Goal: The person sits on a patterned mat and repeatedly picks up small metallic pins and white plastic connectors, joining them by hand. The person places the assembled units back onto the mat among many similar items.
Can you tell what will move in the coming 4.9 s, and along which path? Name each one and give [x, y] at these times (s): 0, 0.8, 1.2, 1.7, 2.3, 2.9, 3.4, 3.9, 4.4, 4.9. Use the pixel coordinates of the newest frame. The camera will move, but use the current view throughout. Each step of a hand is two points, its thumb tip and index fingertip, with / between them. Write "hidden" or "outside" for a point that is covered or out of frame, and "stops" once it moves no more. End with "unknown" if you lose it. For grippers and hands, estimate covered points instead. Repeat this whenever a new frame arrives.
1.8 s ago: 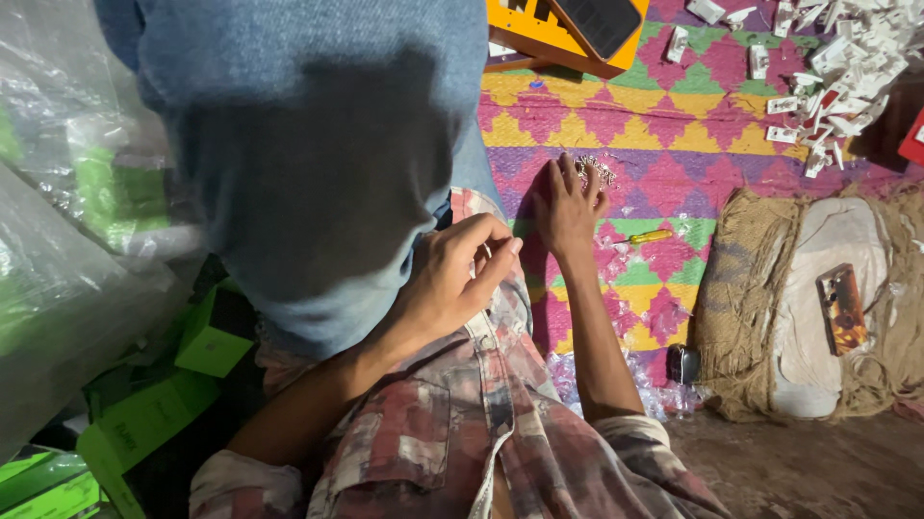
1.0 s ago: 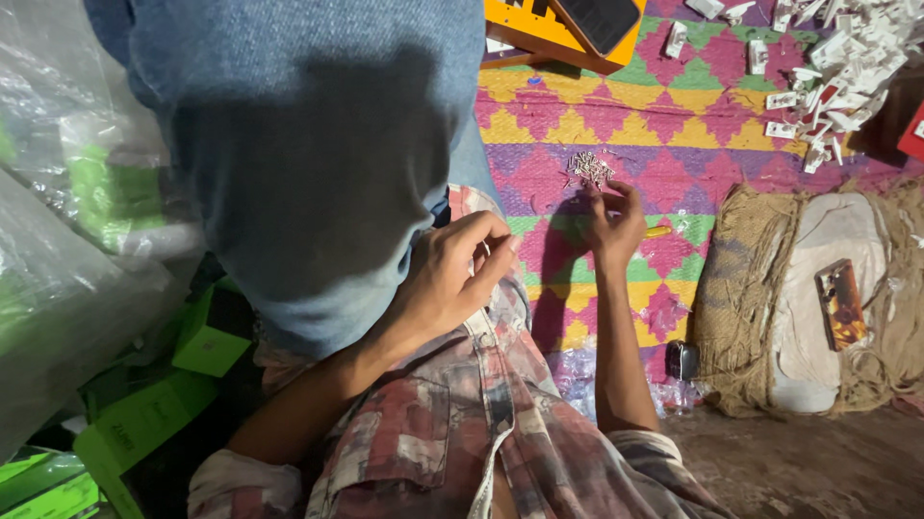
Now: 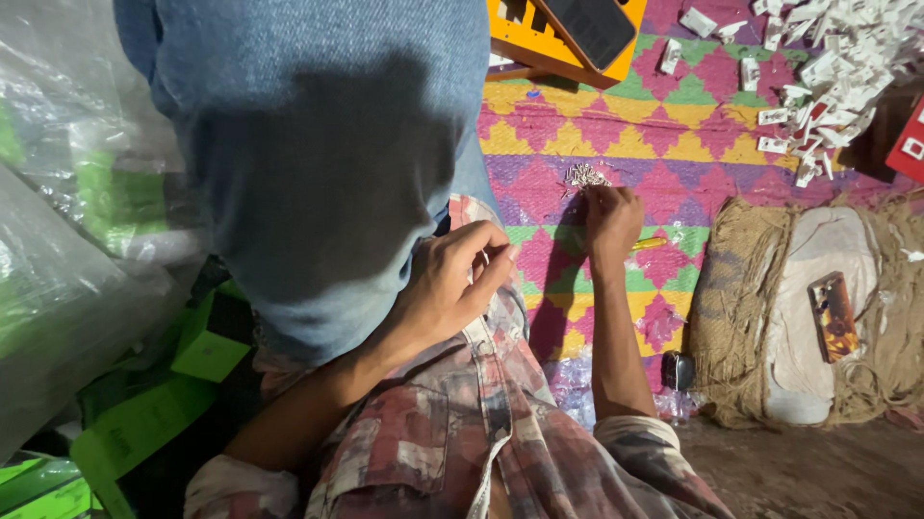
small metal pin: hidden hidden hidden hidden hidden hidden hidden [603, 189] [515, 233] [512, 238]
left hand: [513, 251]/[499, 257] [512, 255]/[498, 260] [511, 253]/[499, 259] [509, 252]/[495, 257] [511, 252]/[499, 255] [513, 250]/[500, 259] [512, 251]/[498, 257] [513, 255]/[500, 258] [506, 244]/[503, 231] [501, 248]/[496, 240]
right hand: [591, 191]/[595, 188] [587, 196]/[594, 194] [611, 190]/[619, 193] [624, 200]/[632, 202] [609, 204]/[614, 199] [598, 187]/[605, 190] [599, 190]/[608, 190] [612, 183]/[616, 182] [519, 239]/[521, 222] [516, 240]/[518, 232]

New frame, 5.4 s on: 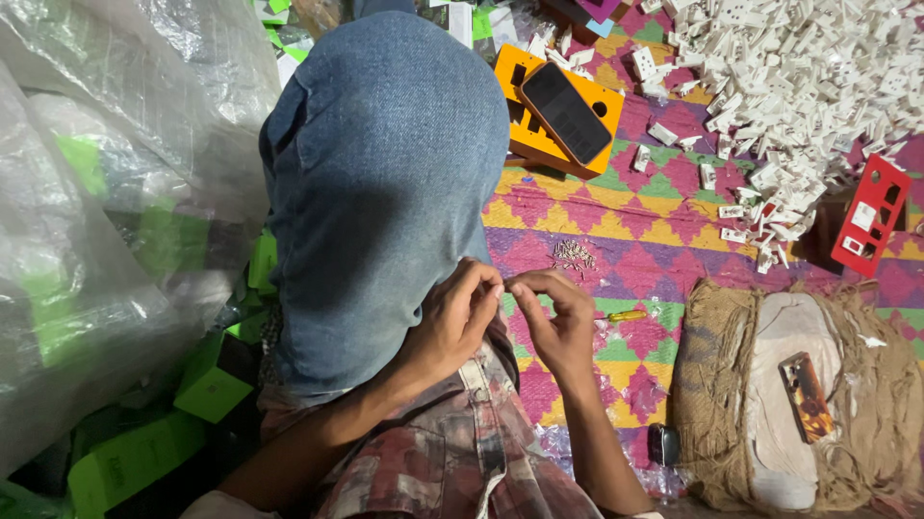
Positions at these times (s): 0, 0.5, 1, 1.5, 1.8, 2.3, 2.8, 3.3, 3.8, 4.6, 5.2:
small metal pin: [508, 287] [507, 284] [508, 281] [512, 283] [515, 283] [504, 294] [506, 296] [498, 295] [498, 295] [499, 294] [500, 305]
left hand: [500, 288]/[495, 284] [499, 289]/[495, 286] [499, 289]/[495, 284] [499, 289]/[493, 287] [500, 290]/[494, 285] [497, 287]/[492, 290] [495, 289]/[488, 297] [491, 285]/[489, 313] stops
right hand: [514, 286]/[512, 279] [512, 284]/[512, 279] [513, 285]/[513, 275] [519, 282]/[514, 273] [517, 285]/[515, 272] [507, 291]/[510, 284] [507, 293]/[511, 287] [503, 298]/[505, 288] [502, 296]/[504, 286] [507, 295]/[510, 288] [501, 308]/[507, 294]

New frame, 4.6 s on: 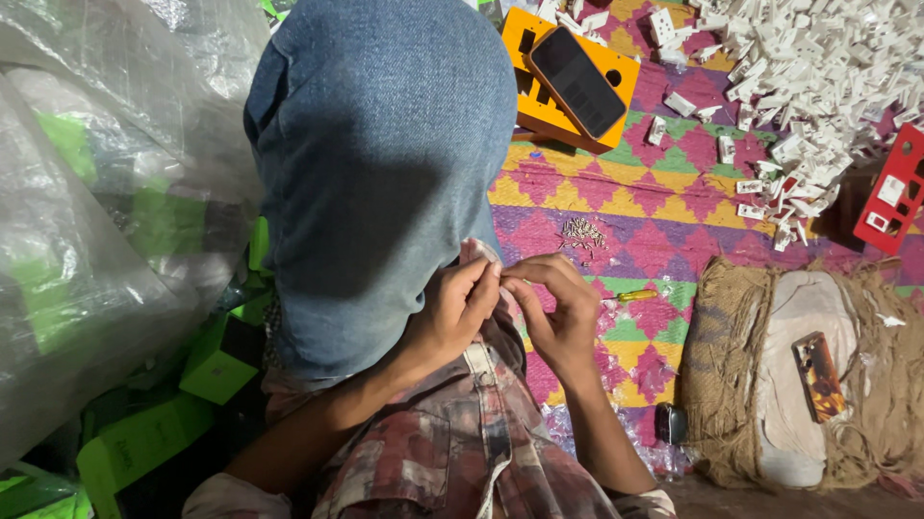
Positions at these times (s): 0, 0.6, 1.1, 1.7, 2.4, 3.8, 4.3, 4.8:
small metal pin: hidden hidden hidden hidden hidden [582, 240] [601, 239] [512, 264]
left hand: [498, 269]/[493, 294] [497, 269]/[492, 296] [499, 272]/[490, 299] [499, 271]/[491, 283] [506, 274]/[485, 291] [507, 273]/[493, 291] [508, 277]/[494, 290] [506, 272]/[508, 258]
right hand: [511, 280]/[513, 273] [504, 294]/[510, 280] [508, 294]/[519, 287] [510, 291]/[523, 277] [615, 234]/[624, 232] [581, 244]/[592, 241] [602, 244]/[607, 243] [519, 269]/[526, 260]

